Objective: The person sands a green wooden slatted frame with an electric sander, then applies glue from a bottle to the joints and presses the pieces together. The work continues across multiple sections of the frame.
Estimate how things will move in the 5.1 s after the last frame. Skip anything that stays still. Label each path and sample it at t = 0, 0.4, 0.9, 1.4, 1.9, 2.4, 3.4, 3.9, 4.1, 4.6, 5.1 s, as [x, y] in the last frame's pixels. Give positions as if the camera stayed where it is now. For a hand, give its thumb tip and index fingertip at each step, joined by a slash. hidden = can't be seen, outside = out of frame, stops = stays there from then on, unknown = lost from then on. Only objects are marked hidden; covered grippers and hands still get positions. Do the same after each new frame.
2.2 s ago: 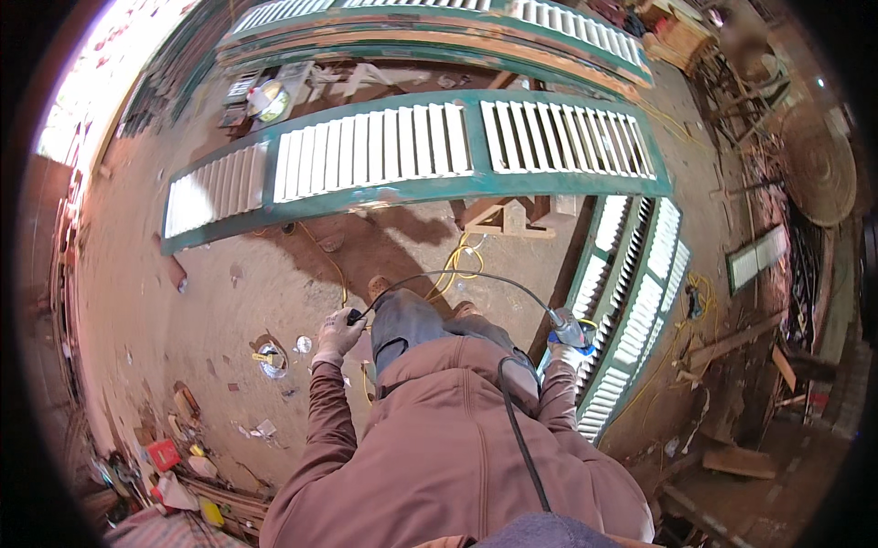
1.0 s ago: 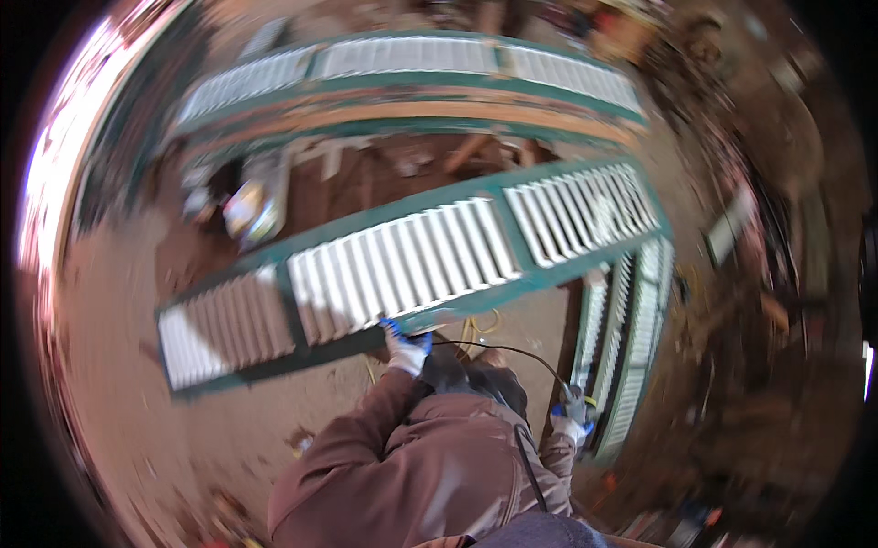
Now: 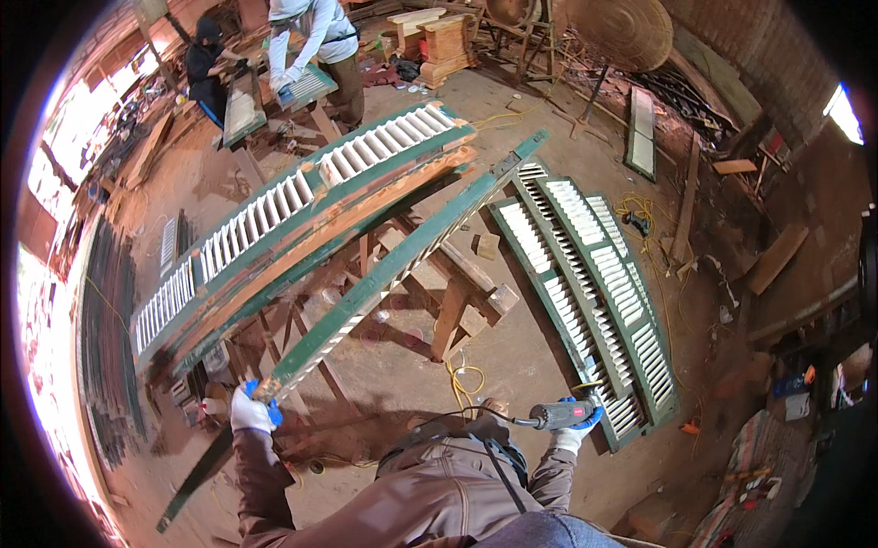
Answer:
green wooden shutter with white slats: [350, 312] [319, 316] [308, 331] [307, 304] [317, 300] [303, 308] [282, 338] [280, 336] [279, 336] stops
corded electric sander: [564, 412] [576, 380] [568, 325] [287, 278] [225, 296] [220, 292] [392, 305] [393, 285] [390, 286] [410, 283] [408, 282]
left hand: [242, 382]/[251, 381] [224, 348]/[225, 378] [234, 329]/[234, 330] [250, 337]/[242, 321] [271, 346]/[237, 334] [279, 348]/[241, 332] [264, 343]/[267, 346] [265, 347]/[268, 347] stops
right hand: [602, 408]/[584, 397] [615, 353]/[595, 347] [591, 277]/[561, 283] [263, 280]/[271, 250] [210, 307]/[230, 249] [201, 302]/[216, 253] [379, 326]/[394, 262] [376, 309]/[395, 250] [375, 314]/[391, 256] [395, 308]/[415, 256] [394, 309]/[415, 256]

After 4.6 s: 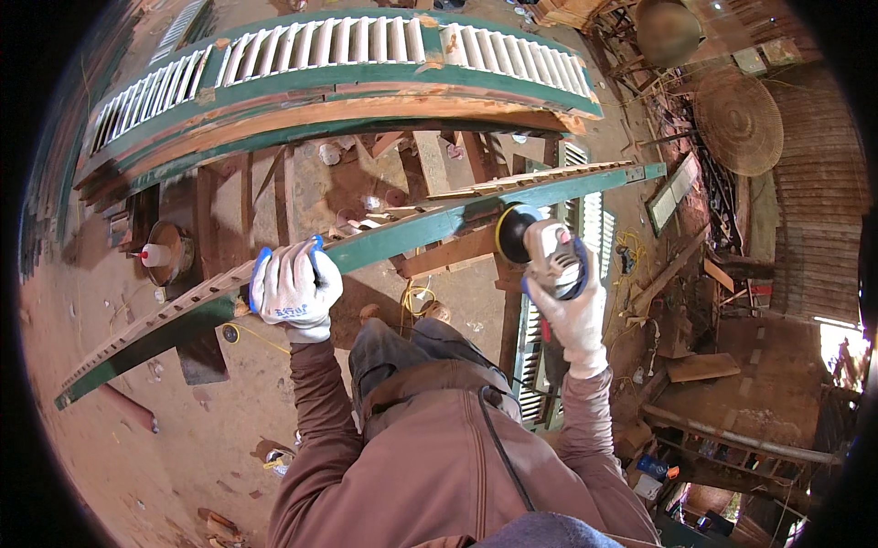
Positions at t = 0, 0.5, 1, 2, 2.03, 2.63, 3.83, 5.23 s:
corded electric sander: [551, 267] [551, 265] [534, 268] [513, 283] [519, 282] [502, 280] [481, 285] [589, 259]
left hand: [309, 247]/[312, 241] [307, 245]/[312, 244] [308, 249]/[312, 245] [306, 259]/[311, 253] [306, 258]/[312, 252] [307, 252]/[313, 247] [314, 264]/[318, 255] [303, 247]/[312, 245]
right hand: [523, 283]/[566, 240] [524, 285]/[565, 240] [506, 292]/[549, 239] [485, 310]/[529, 251] [494, 305]/[538, 248] [485, 304]/[533, 249] [462, 319]/[512, 255] [570, 266]/[605, 240]

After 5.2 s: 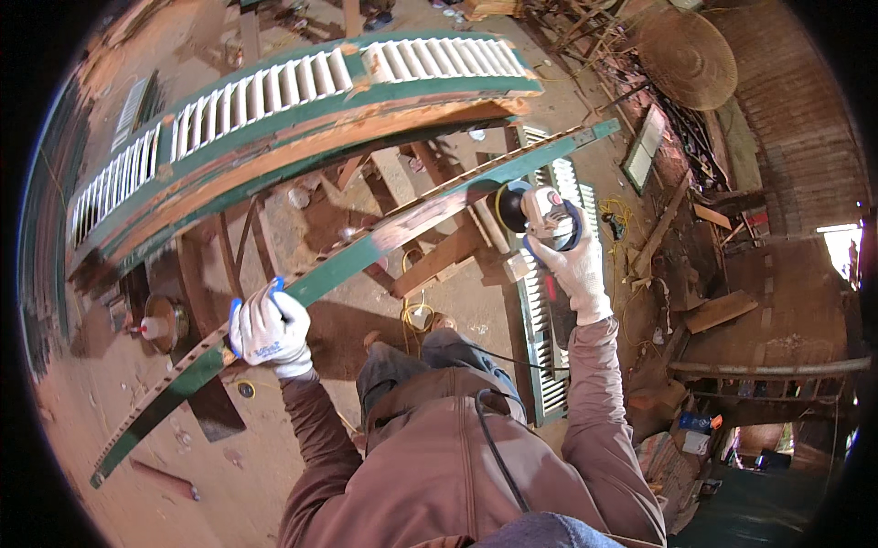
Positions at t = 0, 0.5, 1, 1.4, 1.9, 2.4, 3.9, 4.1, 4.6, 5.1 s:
green wooden shutter with white slats: [336, 270] [367, 242] [342, 255] [339, 260] [340, 254] [342, 260] [360, 250] [328, 271] [233, 309] [186, 341]
corded electric sander: [549, 230] [632, 197] [539, 185] [603, 164] [601, 162] [625, 148] [611, 148] [593, 175] [557, 225] [427, 292]
left hand: [267, 286]/[276, 283] [283, 261]/[282, 267] [263, 283]/[257, 278] [269, 281]/[264, 277] [255, 289]/[247, 284] [250, 303]/[239, 297] [294, 256]/[291, 263] [315, 247]/[290, 234] [230, 296]/[187, 291] [176, 346]/[143, 328]
right hand: [529, 242]/[561, 207] [620, 205]/[637, 180] [544, 214]/[549, 157] [591, 174]/[602, 145] [597, 176]/[609, 147] [619, 149]/[629, 135] [606, 143]/[610, 127] [590, 144]/[595, 128] [563, 195]/[584, 167] [400, 258]/[432, 209]

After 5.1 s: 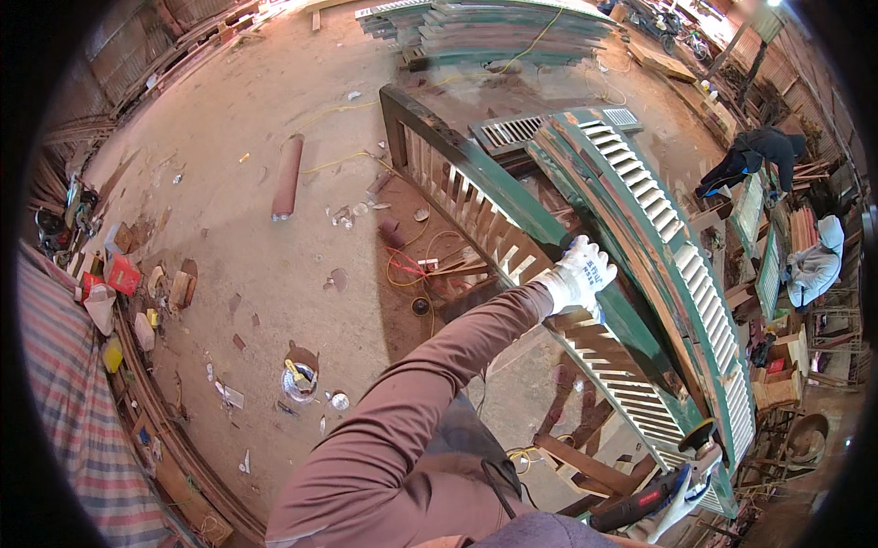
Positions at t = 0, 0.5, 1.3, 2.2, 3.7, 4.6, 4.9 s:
green wooden shutter with white slats: [604, 329] [611, 317] [599, 284] [601, 282] [606, 298] [624, 345] [628, 347]
corded electric sander: [661, 490] [654, 396] [626, 355] [632, 376] [660, 388] [673, 432] [680, 430]
left hand: [594, 315]/[600, 273] [503, 218]/[504, 179] [503, 226]/[510, 196] [508, 230]/[511, 198] [506, 225]/[502, 189] [494, 221]/[497, 183] [494, 220]/[498, 182]
right hand: [688, 472]/[704, 472] [645, 386]/[682, 377] [617, 331]/[653, 335] [625, 348]/[658, 359] [653, 364]/[682, 380] [672, 410]/[695, 421] [679, 408]/[705, 425]

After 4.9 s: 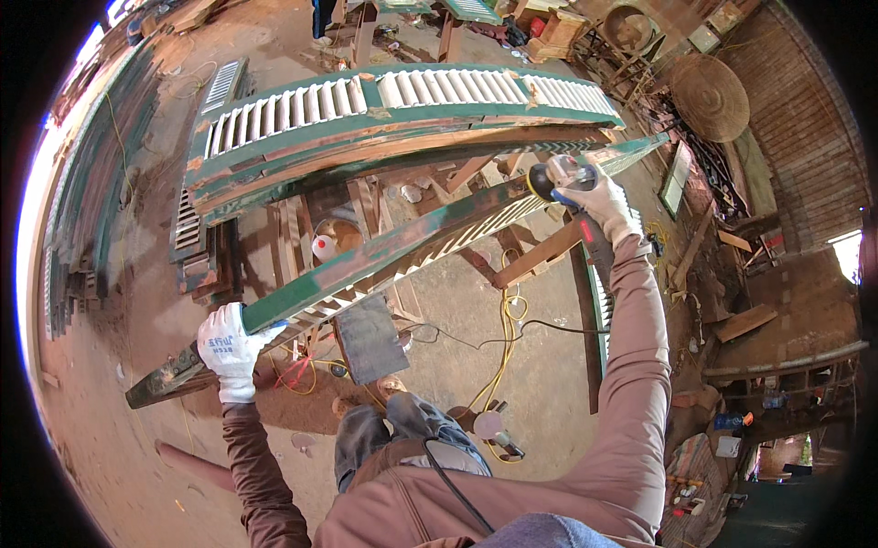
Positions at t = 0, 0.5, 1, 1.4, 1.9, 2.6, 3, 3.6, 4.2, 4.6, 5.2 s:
green wooden shutter with white slats: [464, 219] [461, 222] [464, 221] [459, 225] [456, 226] [383, 265] [327, 310] [264, 371] [248, 365] [239, 369] [249, 359]
corded electric sander: [576, 196] [568, 185] [587, 192] [579, 189] [569, 211] [574, 314] [485, 353] [244, 374] [183, 382] [150, 389] [165, 381]
left hand: [281, 326]/[241, 311] [282, 327]/[243, 316] [282, 327]/[244, 314] [280, 325]/[241, 313] [279, 326]/[240, 316] [208, 368]/[174, 348] [193, 388]/[156, 367] [172, 375]/[143, 357] [185, 368]/[156, 349] [184, 365]/[165, 357] [193, 356]/[171, 347]
right hand: [556, 193]/[584, 164] [549, 181]/[577, 153] [569, 183]/[587, 161] [561, 181]/[581, 157] [554, 211]/[573, 183] [569, 289]/[593, 257] [462, 344]/[495, 294] [226, 387]/[232, 322] [174, 399]/[172, 339] [147, 407]/[139, 351] [157, 394]/[152, 339]

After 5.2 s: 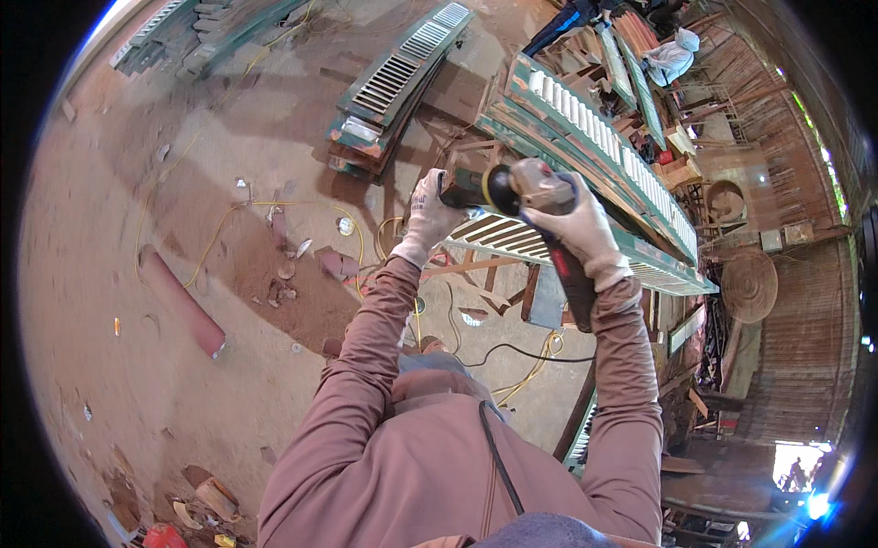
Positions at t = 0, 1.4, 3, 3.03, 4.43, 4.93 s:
green wooden shutter with white slats: [610, 253] [602, 245] [593, 246] [588, 244] [657, 268] [669, 273]
corded electric sander: [546, 212] [526, 201] [596, 408] [598, 406] [582, 465] [610, 449]
left hand: [466, 206]/[449, 180] [455, 207]/[443, 185] [393, 159]/[382, 149] [388, 160]/[378, 149] [597, 238]/[609, 213] [646, 264]/[658, 236]
right hand: [522, 212]/[550, 177] [507, 212]/[536, 175] [625, 391]/[613, 390] [627, 387]/[615, 386] [614, 462]/[600, 458] [634, 449]/[620, 445]

